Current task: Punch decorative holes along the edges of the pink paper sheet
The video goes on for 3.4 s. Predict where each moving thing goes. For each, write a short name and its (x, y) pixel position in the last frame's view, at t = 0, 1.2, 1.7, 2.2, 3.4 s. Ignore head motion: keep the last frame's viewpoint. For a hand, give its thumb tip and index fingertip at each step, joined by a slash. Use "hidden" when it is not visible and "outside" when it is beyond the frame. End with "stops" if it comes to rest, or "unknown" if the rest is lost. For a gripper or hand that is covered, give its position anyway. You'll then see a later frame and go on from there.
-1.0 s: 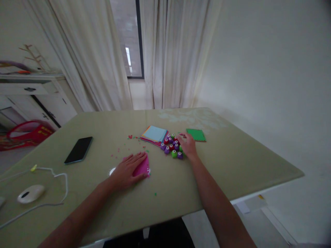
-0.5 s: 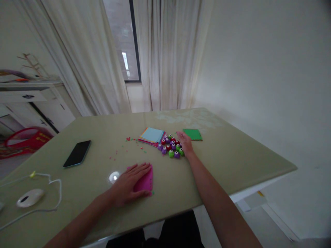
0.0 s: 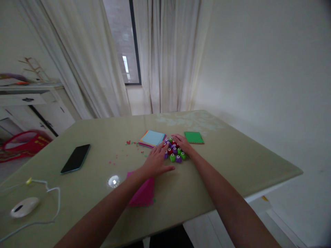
bunch of colorful mini craft punches: (174, 151) (176, 160) (163, 165) (143, 158) (117, 155)
left hand: (174, 168)/(168, 144) (182, 172)/(176, 148) (170, 179)/(163, 154) (151, 167)/(145, 149) (148, 200)/(151, 176)
right hand: (173, 136)/(170, 137) (170, 143)/(166, 146) (153, 152)/(150, 153) (131, 146)/(132, 151) (215, 171)/(220, 180)

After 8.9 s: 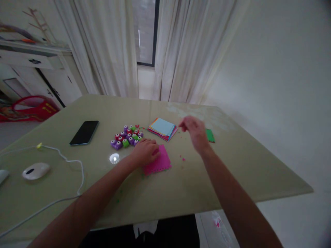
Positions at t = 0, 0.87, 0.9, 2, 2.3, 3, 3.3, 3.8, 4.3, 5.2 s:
green mini craft punch: hidden hidden hidden (164, 150) (171, 143) (171, 142) (171, 140) (170, 141) (167, 147) (164, 150)
left hand: (158, 153)/(157, 153) (141, 143)/(146, 136) (141, 143)/(146, 136) (158, 152)/(162, 143) (159, 157)/(155, 146) (157, 158)/(156, 153) (159, 151)/(155, 142) (161, 148)/(155, 142) (159, 150)/(155, 143) (161, 163)/(160, 151)

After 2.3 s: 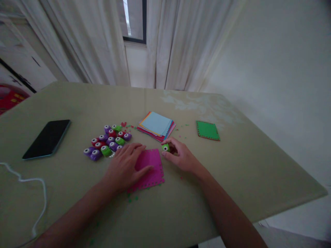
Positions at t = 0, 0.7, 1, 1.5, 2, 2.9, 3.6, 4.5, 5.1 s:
pink paper sheet: (145, 169) (145, 171) (144, 162) (148, 169) (146, 170) (146, 168) (145, 167) (146, 166) (143, 165)
green mini craft punch: (167, 147) (167, 146) (167, 144) (165, 147) (161, 154) (158, 157) (157, 158) (157, 159) (160, 158)
left hand: (152, 165)/(147, 149) (149, 166)/(148, 159) (151, 161)/(147, 146) (153, 159)/(146, 146) (151, 159)/(147, 147) (155, 173)/(153, 157) (152, 171)/(153, 156) (156, 168)/(158, 154) (154, 160)/(157, 161)
right hand: (161, 153)/(161, 147) (166, 150)/(165, 144) (166, 149)/(163, 141) (165, 154)/(164, 144) (161, 160)/(158, 151) (156, 161)/(155, 156) (157, 162)/(155, 156) (160, 161)/(156, 161) (162, 161)/(159, 162)

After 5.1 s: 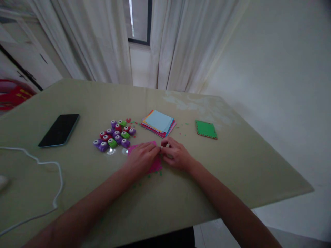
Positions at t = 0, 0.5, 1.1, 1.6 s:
left hand: (156, 154)/(159, 155) (158, 152)/(158, 155) (157, 152)/(158, 151) (155, 163)/(154, 144)
right hand: (163, 155)/(161, 155) (162, 154)/(160, 156) (163, 149)/(160, 146) (161, 153)/(160, 148)

